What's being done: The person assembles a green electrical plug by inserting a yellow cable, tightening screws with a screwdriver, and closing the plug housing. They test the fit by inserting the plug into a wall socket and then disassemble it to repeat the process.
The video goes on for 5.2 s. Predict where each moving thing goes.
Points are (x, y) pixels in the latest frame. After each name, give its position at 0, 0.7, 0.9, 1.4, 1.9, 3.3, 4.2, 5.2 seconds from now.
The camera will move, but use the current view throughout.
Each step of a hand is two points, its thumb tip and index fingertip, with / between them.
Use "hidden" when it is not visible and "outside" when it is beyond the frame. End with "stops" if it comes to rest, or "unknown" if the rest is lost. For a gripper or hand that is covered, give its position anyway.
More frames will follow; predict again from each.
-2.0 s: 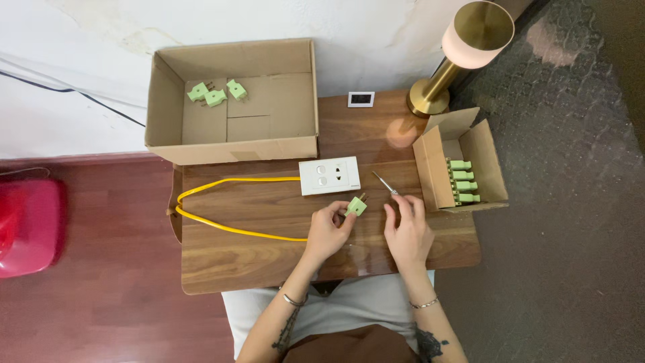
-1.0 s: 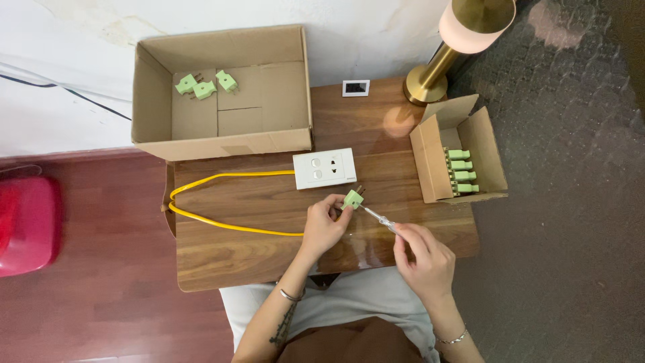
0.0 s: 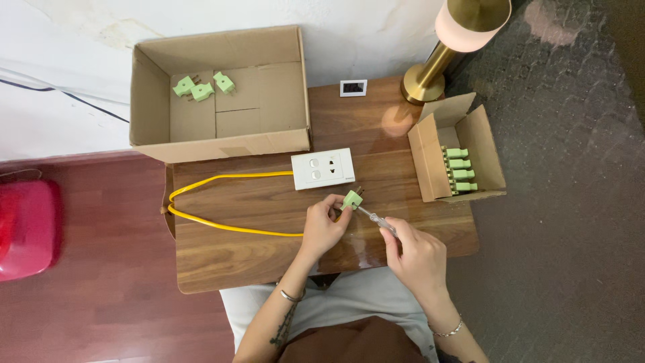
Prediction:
right hand: (382, 230)/(388, 227) (389, 221)/(386, 207) (388, 218)/(385, 208) (387, 221)/(382, 207) (384, 218)/(387, 203) (382, 216)/(383, 204) (385, 217)/(385, 208) (382, 220)/(384, 212)

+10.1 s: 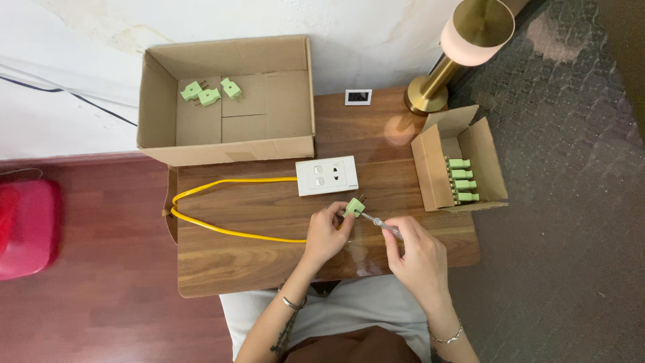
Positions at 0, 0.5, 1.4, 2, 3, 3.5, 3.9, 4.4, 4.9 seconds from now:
green electrical plug: (355, 207) (354, 207) (354, 207) (355, 207) (354, 207) (355, 207) (354, 208) (352, 188) (347, 171)
clear-handled screwdriver: (381, 224) (378, 222) (380, 220) (379, 218) (392, 222) (392, 201) stops
yellow cable: (219, 230) (219, 230) (219, 230) (219, 230) (219, 230) (219, 230) (219, 230) (222, 221) (219, 206)
left hand: (351, 217)/(352, 209) (351, 218)/(352, 209) (352, 217)/(352, 208) (352, 218)/(353, 210) (352, 217)/(352, 208) (351, 217)/(351, 208) (351, 218)/(351, 209) (340, 220)/(344, 206) (325, 187)/(305, 167)
right hand: (382, 232)/(386, 227) (379, 230)/(384, 226) (378, 226)/(391, 225) (379, 223)/(386, 222) (395, 226)/(400, 224) (393, 210)/(401, 216) (366, 220)/(364, 211) (354, 189)/(344, 184) (339, 174)/(338, 166)

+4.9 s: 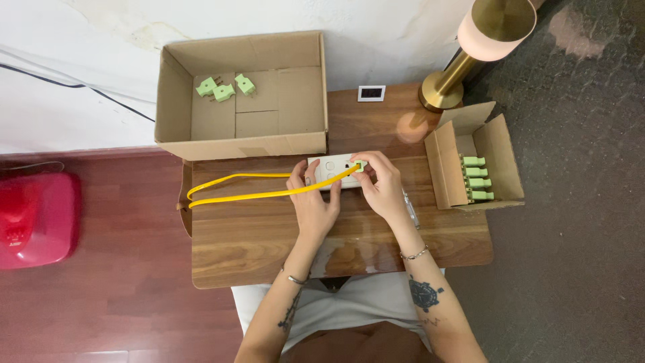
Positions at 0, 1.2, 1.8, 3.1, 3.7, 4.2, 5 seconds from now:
right hand: (351, 169)/(351, 161) (341, 173)/(346, 160) (369, 162)/(366, 159) stops

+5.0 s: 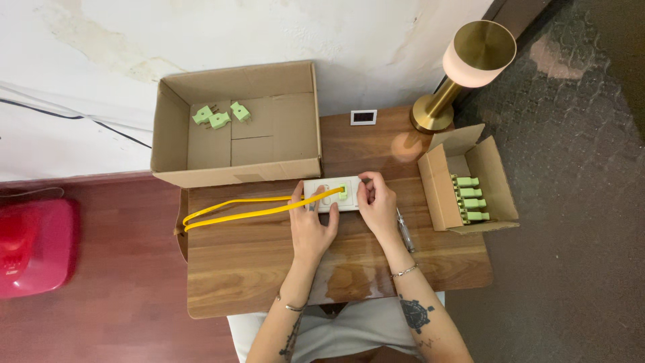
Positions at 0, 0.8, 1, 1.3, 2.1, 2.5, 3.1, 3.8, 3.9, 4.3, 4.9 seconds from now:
left hand: (334, 204)/(322, 186) (321, 198)/(304, 180) (322, 199)/(305, 181) (322, 199)/(307, 182) (321, 200)/(312, 185) stops

